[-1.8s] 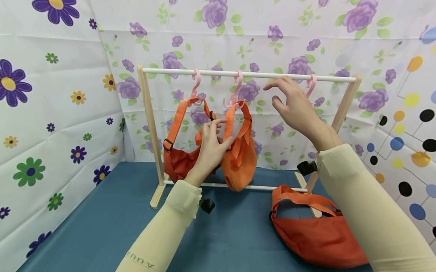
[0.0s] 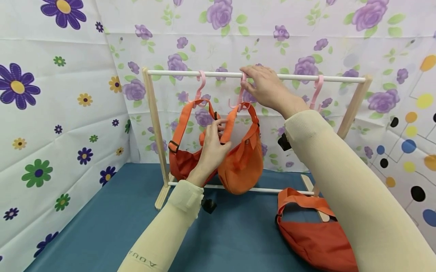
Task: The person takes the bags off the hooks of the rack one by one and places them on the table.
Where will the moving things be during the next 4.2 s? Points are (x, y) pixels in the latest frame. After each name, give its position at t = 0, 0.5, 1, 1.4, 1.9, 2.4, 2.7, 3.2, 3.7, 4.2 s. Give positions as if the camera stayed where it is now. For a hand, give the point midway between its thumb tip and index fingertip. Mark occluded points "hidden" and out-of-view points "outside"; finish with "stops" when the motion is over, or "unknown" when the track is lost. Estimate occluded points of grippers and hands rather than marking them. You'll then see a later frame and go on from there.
left hand: (226, 132) (222, 130) (217, 128) (217, 126) (216, 120) (222, 107) (228, 100) (234, 95) stops

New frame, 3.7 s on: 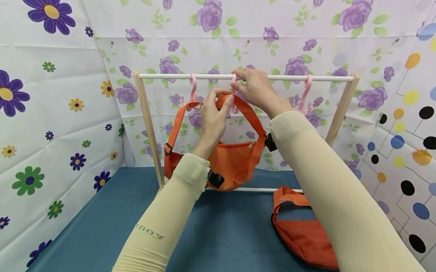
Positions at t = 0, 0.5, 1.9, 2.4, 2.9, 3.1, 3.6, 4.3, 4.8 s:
light orange crescent bag: (230, 164) (228, 170) (220, 180) (222, 181) (222, 182) (222, 181) (222, 184) (222, 187) (226, 188)
left hand: (228, 96) (228, 96) (220, 106) (220, 107) (221, 108) (221, 108) (221, 111) (220, 114) (211, 120)
right hand: (229, 80) (229, 79) (234, 80) (239, 86) (249, 107) (250, 114) (249, 130) (249, 160) (253, 160)

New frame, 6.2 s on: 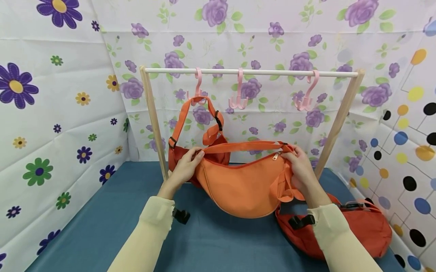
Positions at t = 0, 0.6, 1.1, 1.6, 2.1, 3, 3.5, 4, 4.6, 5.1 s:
light orange crescent bag: (241, 190) (238, 206) (234, 218) (231, 230) (230, 236) stops
left hand: (203, 150) (196, 163) (194, 171) (195, 183) (195, 192) (193, 196) (194, 199) (192, 194) (192, 182) (193, 177)
right hand: (277, 149) (274, 167) (270, 180) (267, 191) (263, 198) (263, 207) (265, 210) (264, 198) (262, 197) (260, 195)

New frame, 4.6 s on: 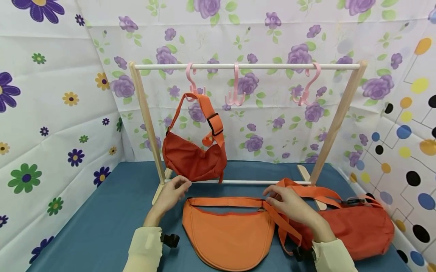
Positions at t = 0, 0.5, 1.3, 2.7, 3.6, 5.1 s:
left hand: (189, 183) (190, 177) (186, 172) (186, 161) (180, 139) (177, 106)
right hand: (261, 196) (259, 194) (250, 190) (244, 174) (241, 160) (227, 141)

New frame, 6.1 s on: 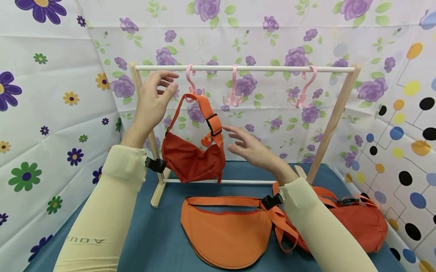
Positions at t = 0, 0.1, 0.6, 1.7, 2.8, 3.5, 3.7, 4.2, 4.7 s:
left hand: (177, 81) (177, 79) (183, 71) (192, 68) stops
right hand: (222, 136) (221, 135) (214, 130) (207, 119) (204, 110) (202, 107) (199, 105) (189, 99) (184, 99)

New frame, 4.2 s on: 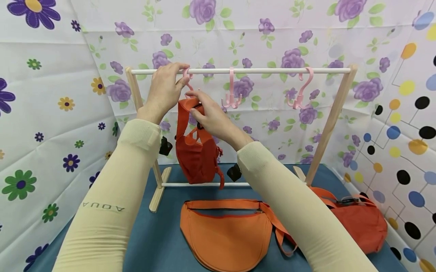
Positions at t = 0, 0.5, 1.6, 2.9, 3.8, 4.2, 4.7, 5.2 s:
dark red-orange crescent bag: (198, 159) (194, 159) (200, 170) (202, 177) (203, 182) (203, 172) (200, 170) (198, 178)
left hand: (188, 73) (187, 73) (188, 73) (178, 147) (169, 147) (162, 136) (158, 130) (157, 135)
right hand: (186, 102) (181, 102) (190, 112) (195, 112) (216, 128) (232, 143) (243, 148) (240, 161)

